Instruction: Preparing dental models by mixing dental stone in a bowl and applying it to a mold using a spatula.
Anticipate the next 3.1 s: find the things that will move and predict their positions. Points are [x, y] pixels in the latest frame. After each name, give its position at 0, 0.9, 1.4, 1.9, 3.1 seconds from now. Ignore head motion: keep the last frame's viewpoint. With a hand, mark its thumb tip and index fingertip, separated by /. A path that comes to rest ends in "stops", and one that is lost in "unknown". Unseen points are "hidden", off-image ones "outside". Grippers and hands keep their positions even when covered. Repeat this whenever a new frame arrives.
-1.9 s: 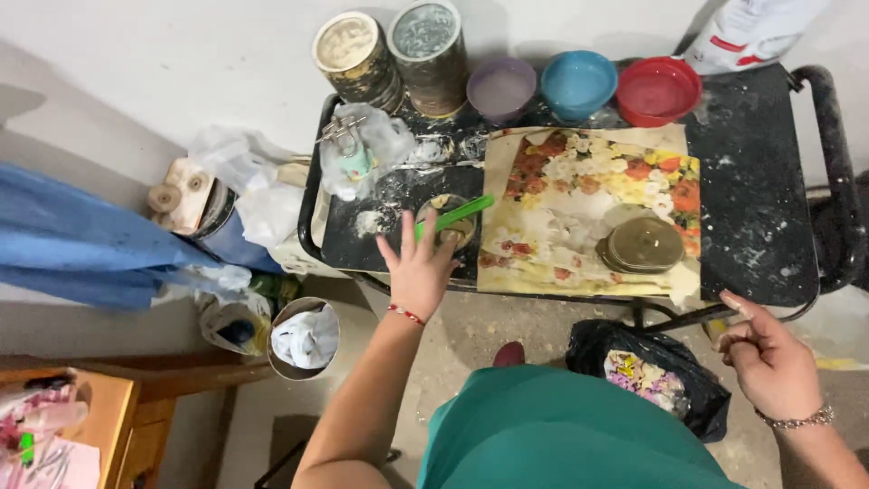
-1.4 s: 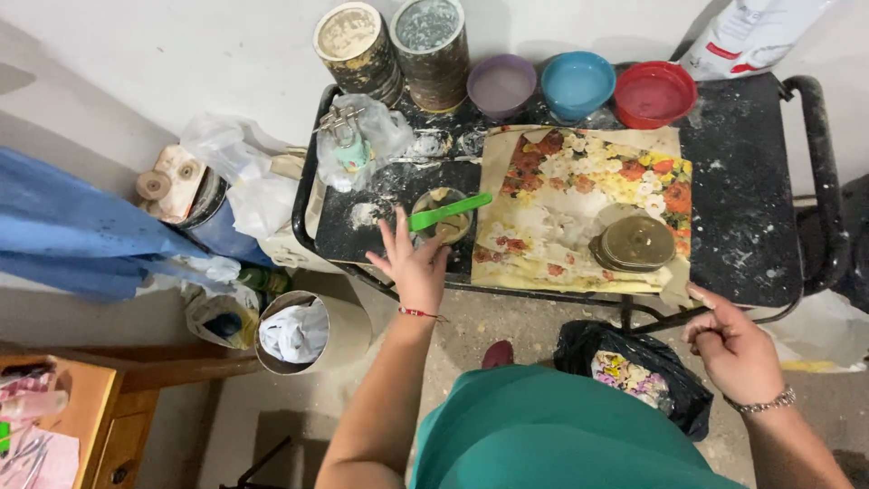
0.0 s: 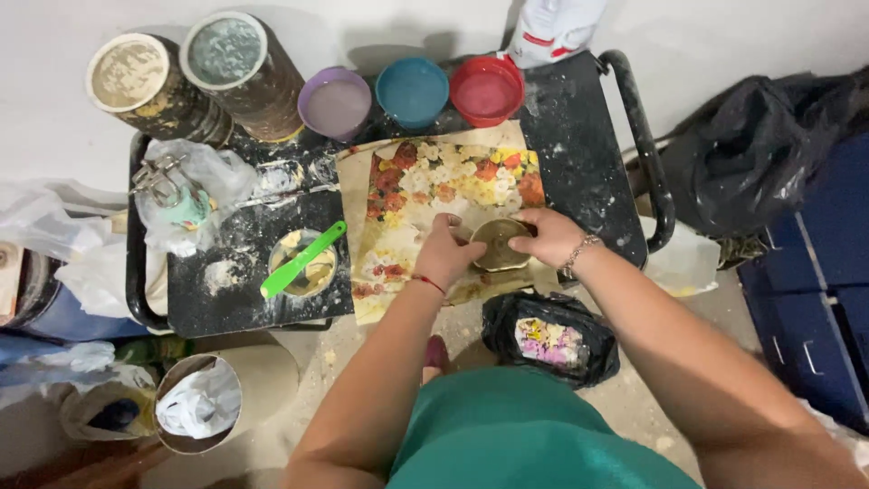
left hand: [486, 245]/[458, 221] [321, 293]/[268, 236] [339, 290]/[275, 225] [342, 286]/[278, 227] [484, 298]/[493, 269]
right hand: [506, 239]/[510, 215] [455, 265]/[431, 278] [360, 289]/[325, 283] [383, 313]/[344, 281] [611, 353]/[608, 304]

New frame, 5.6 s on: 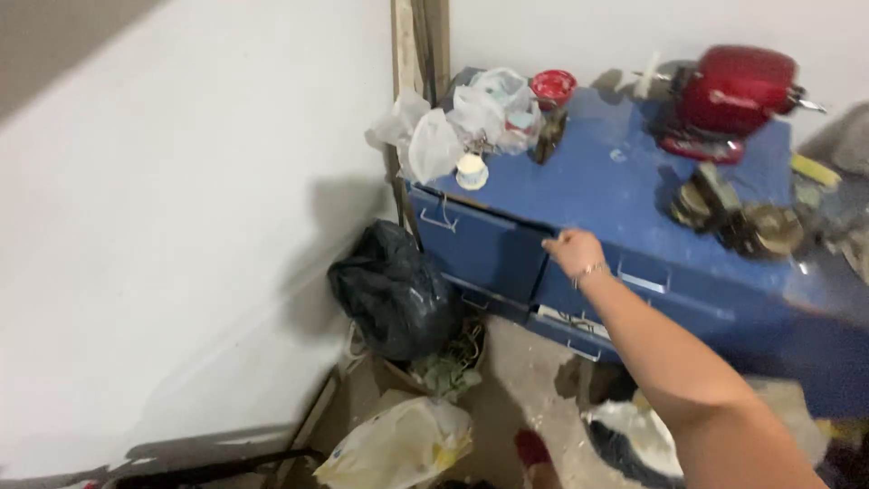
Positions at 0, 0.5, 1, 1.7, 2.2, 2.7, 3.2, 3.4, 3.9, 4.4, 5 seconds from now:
metal flask clamp with screw handle: [549, 136] hidden hidden outside outside outside outside outside outside outside outside
right hand: [544, 245]/[559, 253] [506, 154]/[503, 151] unknown

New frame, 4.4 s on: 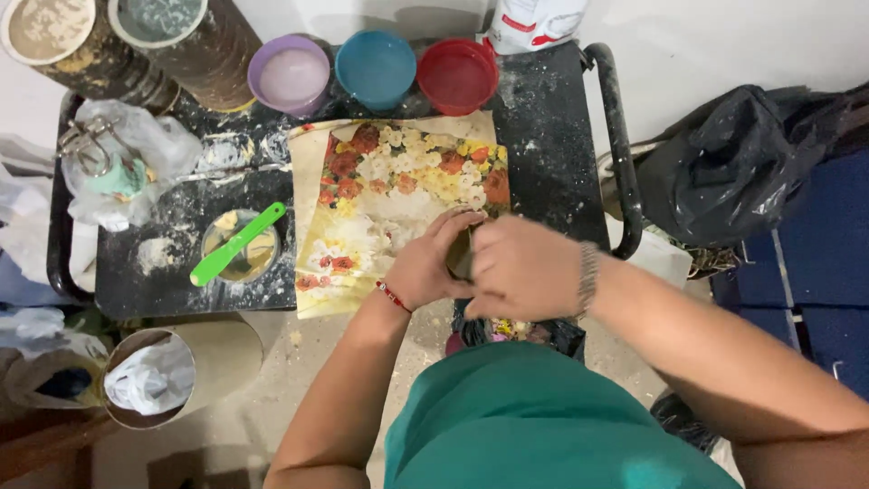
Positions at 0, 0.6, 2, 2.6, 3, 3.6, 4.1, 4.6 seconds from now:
round brass dental flask: [463, 255] [465, 257] [464, 254] [451, 252] [414, 286] [414, 286] [414, 286] [445, 257]
metal flask clamp with screw handle: [479, 256] [468, 262] [439, 261] [427, 262] [377, 315] [377, 315] [377, 315] [448, 251]
left hand: [482, 293]/[478, 219] [482, 295]/[481, 216] [467, 257]/[441, 245] [460, 247]/[438, 234] [395, 295]/[346, 266] [284, 268]/[203, 209] [291, 276]/[198, 216] [436, 266]/[431, 232]
right hand: [464, 305]/[496, 287] [459, 286]/[502, 289] [466, 243]/[465, 221] [461, 239]/[495, 230] [394, 207]/[433, 164] [305, 285]/[290, 272] [407, 247]/[377, 244] [513, 237]/[507, 245]

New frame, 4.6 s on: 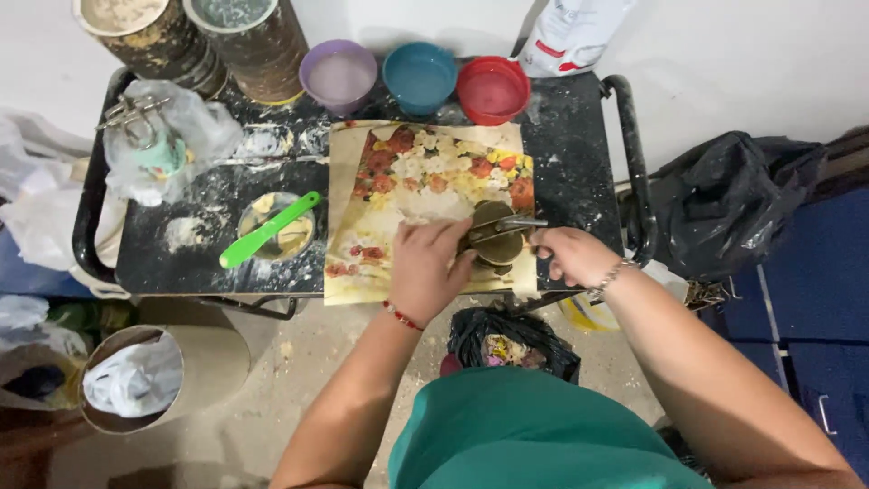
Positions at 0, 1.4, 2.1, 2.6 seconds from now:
round brass dental flask: [496, 234] [463, 231] stops
metal flask clamp with screw handle: [500, 228] [432, 251] stops
left hand: [469, 256]/[468, 222] [380, 278]/[392, 237] [302, 235]/[248, 179] [324, 247]/[248, 179]
right hand: [540, 236]/[532, 245] [505, 284]/[491, 284] [330, 252]/[317, 238] [335, 253]/[305, 225]

